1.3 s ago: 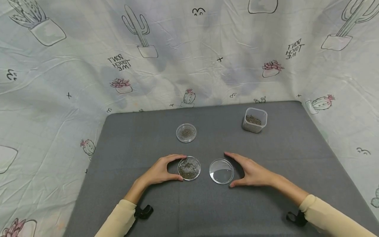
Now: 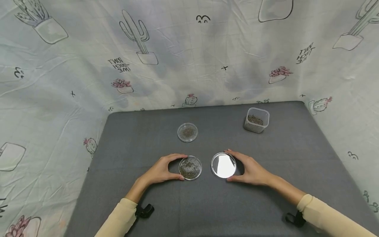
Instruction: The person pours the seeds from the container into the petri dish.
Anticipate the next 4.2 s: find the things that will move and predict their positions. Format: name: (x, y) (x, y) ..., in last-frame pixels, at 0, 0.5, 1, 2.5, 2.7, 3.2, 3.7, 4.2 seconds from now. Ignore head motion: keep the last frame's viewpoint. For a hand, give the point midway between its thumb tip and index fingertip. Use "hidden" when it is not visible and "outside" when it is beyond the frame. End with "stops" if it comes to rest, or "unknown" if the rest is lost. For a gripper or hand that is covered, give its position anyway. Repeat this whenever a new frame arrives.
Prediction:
clear round petri dish lid: (223, 165) (222, 159) (215, 161) (191, 167) (191, 168) stops
right hand: (225, 167) (223, 160) (216, 161) (187, 170) (186, 170) (184, 173) stops

